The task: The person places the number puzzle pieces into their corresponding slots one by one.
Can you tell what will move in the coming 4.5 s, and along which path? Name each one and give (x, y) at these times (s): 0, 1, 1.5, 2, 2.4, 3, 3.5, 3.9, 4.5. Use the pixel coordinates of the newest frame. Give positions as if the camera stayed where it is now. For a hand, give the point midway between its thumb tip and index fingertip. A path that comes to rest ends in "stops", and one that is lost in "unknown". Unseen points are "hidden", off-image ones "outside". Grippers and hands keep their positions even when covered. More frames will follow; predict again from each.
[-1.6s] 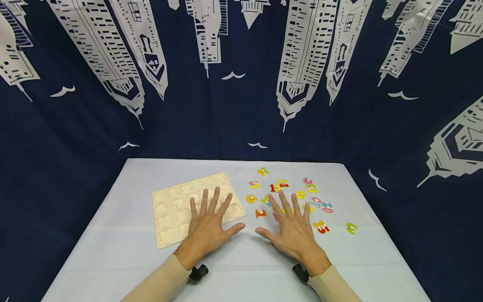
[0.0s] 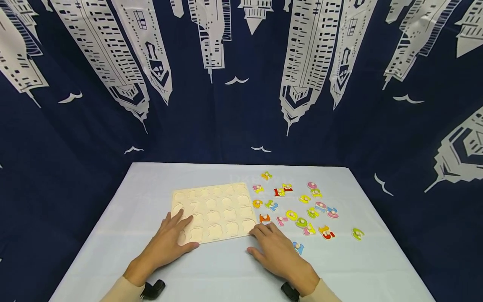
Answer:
wooden puzzle board: (214, 212) (231, 218) stops
pink number 0 piece: (312, 185) (312, 185) (312, 185) (309, 185) (301, 181) (247, 186) (205, 194) (196, 196) (195, 197)
left hand: (201, 231) (213, 235) (212, 236) (210, 234) (205, 232) stops
right hand: (254, 242) (305, 213) (320, 184) (315, 185) (306, 180) (252, 187) (210, 195) (201, 197) (201, 198)

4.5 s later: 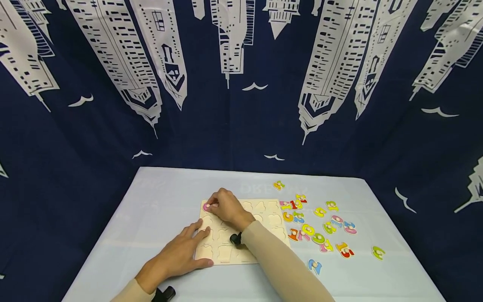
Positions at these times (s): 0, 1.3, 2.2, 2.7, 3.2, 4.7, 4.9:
orange number 1 piece: (294, 235) hidden (293, 234) (290, 228) (264, 219) (222, 207) (222, 206)
right hand: (212, 207) (290, 223) (297, 233) (295, 226) (270, 217) (226, 208) (229, 211)

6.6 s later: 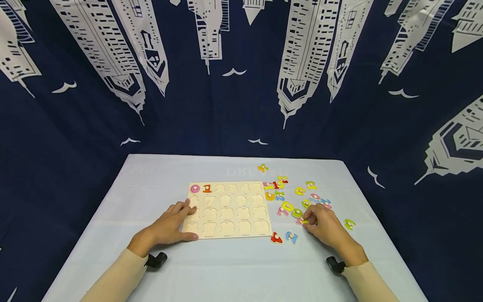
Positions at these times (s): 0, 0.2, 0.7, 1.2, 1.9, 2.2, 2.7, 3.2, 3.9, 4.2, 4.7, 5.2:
blue number 2 piece: (291, 237) (291, 237) (291, 237) (290, 237) (274, 217) (257, 202) (228, 192) (219, 189) stops
right hand: (307, 224) (306, 221) (304, 229) (294, 238) (279, 217) (263, 204) (233, 191) (224, 189) (224, 188) (225, 188) (235, 189) (278, 197)

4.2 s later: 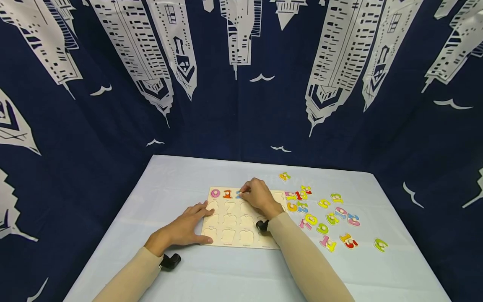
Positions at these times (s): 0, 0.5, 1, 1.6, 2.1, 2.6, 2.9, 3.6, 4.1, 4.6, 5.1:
green number 3 piece: (380, 245) (380, 245) (380, 245) (381, 245) (381, 245) (374, 241) (365, 236) (326, 217) (292, 209) (268, 200) (256, 197)
right hand: (246, 195) (257, 196) (303, 208) (377, 236) (387, 245) (381, 239) (370, 234) (329, 215) (298, 208) (271, 200) (260, 195)

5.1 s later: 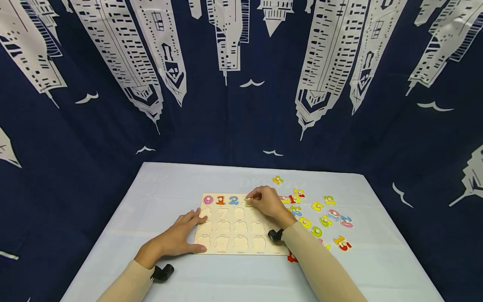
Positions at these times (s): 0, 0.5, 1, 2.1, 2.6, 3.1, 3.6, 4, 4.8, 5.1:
red number 4 piece: (291, 258) (291, 258) (291, 258) (291, 258) (292, 257) (297, 249) (289, 232) (273, 214) (258, 201) (259, 200)
right hand: (253, 200) (250, 200) (252, 200) (297, 246) (297, 258) (300, 249) (292, 232) (277, 214) (262, 202) (263, 201)

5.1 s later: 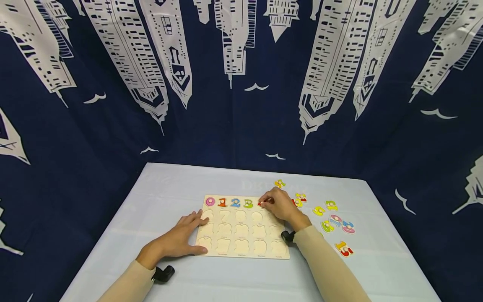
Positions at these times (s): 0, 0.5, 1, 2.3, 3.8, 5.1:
yellow number 5 piece: (319, 211) (319, 211) (319, 211) (318, 210) (277, 205) (274, 205)
right hand: (265, 203) (265, 204) (266, 204) (324, 212) (285, 204) (291, 212)

